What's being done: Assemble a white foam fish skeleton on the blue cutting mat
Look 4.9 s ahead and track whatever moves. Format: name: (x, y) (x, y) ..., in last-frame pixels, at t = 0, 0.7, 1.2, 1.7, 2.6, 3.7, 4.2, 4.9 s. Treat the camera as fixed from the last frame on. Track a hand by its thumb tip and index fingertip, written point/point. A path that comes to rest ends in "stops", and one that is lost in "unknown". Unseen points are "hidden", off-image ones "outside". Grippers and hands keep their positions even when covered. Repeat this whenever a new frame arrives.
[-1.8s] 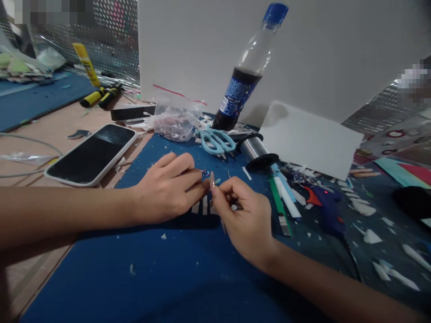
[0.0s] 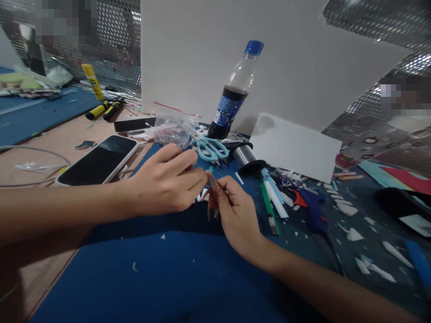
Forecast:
right hand: (214, 181)/(213, 201) (214, 178)/(210, 196) (215, 181)/(211, 196) (214, 184)/(211, 200) (219, 185)/(210, 202) (210, 189)/(213, 206) (209, 193)/(213, 211) (207, 192)/(210, 211)

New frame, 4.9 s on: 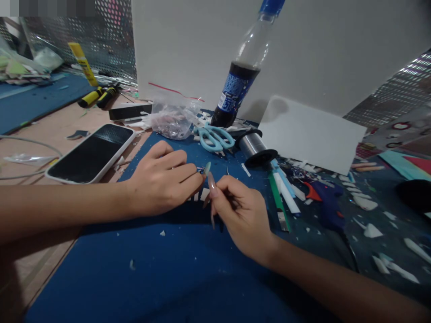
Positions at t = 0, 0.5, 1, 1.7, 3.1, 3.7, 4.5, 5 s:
left hand: (201, 173)/(183, 185) (203, 175)/(184, 186) (203, 174)/(184, 186) (204, 176)/(185, 185) (202, 175)/(183, 185) (203, 175)/(190, 183) (203, 162)/(192, 170) (206, 170)/(199, 172)
right hand: (211, 186)/(214, 207) (213, 185)/(215, 206) (212, 186)/(214, 205) (212, 186)/(215, 206) (212, 185)/(214, 206) (211, 183)/(211, 204) (228, 178)/(219, 187) (215, 185)/(227, 187)

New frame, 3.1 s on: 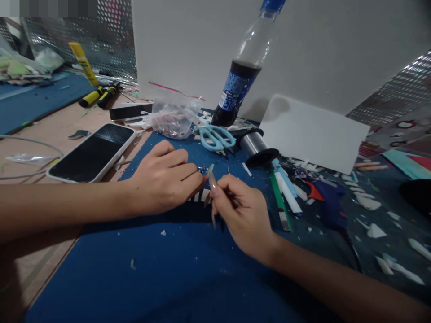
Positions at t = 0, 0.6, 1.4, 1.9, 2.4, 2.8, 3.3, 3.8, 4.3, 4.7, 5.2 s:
left hand: (203, 175)/(184, 184) (203, 175)/(190, 183) (203, 162)/(192, 170) (207, 169)/(199, 171) (207, 177)/(194, 186) (209, 176)/(190, 186) (189, 167)/(180, 165) (187, 169)/(183, 171) stops
right hand: (213, 185)/(215, 206) (212, 183)/(212, 203) (229, 178)/(220, 187) (216, 185)/(228, 187) (228, 176)/(210, 195) (209, 188)/(213, 203) (218, 176)/(214, 198) (227, 171)/(220, 191) (221, 174)/(214, 196) (219, 177)/(214, 197) (213, 181)/(213, 202)

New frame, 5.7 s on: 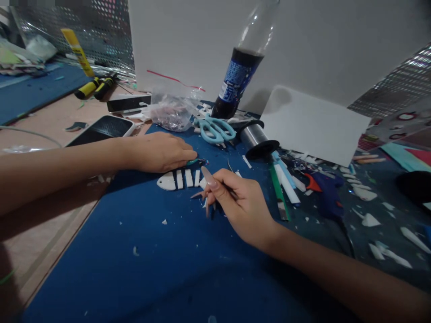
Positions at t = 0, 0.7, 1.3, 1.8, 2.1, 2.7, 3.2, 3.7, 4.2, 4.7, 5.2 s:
white foam fish skeleton: (188, 179) (188, 179) (188, 179) (188, 179) (188, 179) (188, 179) (200, 175) (204, 180) (199, 175) (194, 170) (194, 170)
left hand: (187, 162)/(182, 164) (188, 160)/(181, 163) (197, 168)/(188, 187) (200, 169)/(190, 191) (198, 169)/(191, 190) (200, 171)/(193, 192) (202, 184)/(196, 201) (196, 195)/(188, 211) (201, 194)/(195, 205) (209, 192)/(201, 209) (198, 195)/(184, 213)
right hand: (208, 177)/(210, 201) (209, 173)/(207, 195) (212, 176)/(209, 195) (207, 182)/(211, 206) (208, 182)/(210, 207) (207, 183)/(210, 206) (211, 181)/(209, 203) (247, 157)/(211, 169) (231, 172)/(208, 170) (236, 188)/(200, 203) (200, 210)/(202, 214)

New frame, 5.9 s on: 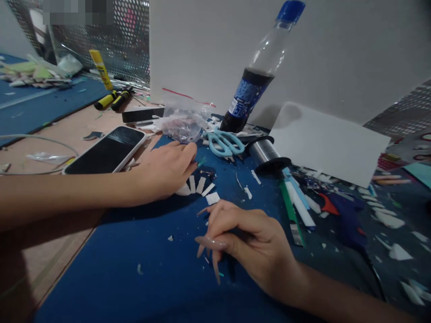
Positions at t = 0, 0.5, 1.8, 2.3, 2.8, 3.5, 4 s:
left hand: (195, 161)/(189, 161) (196, 165)/(190, 161) (202, 176)/(197, 181) (210, 179)/(201, 195) (212, 183)/(204, 195) stops
right hand: (206, 232)/(204, 251) (205, 223)/(206, 232) (207, 209)/(215, 226) (202, 217)/(208, 233) (206, 213)/(217, 236) stops

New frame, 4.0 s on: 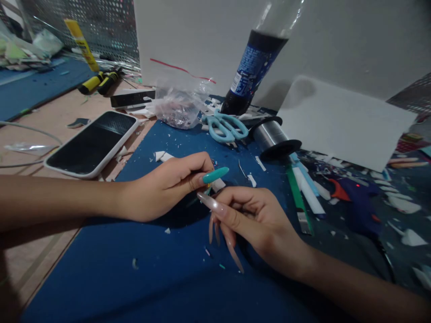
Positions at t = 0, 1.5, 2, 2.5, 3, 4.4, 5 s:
left hand: (215, 172)/(206, 186) (216, 174)/(210, 186) (215, 176)/(206, 189) (217, 174)/(204, 188) (211, 195)/(195, 206) (191, 147)/(185, 145) (186, 156)/(190, 159)
right hand: (204, 203)/(218, 227) (214, 183)/(220, 211) (217, 180)/(219, 205) (233, 172)/(218, 202) (211, 206)/(220, 214) (225, 177)/(228, 202) (225, 177)/(228, 203)

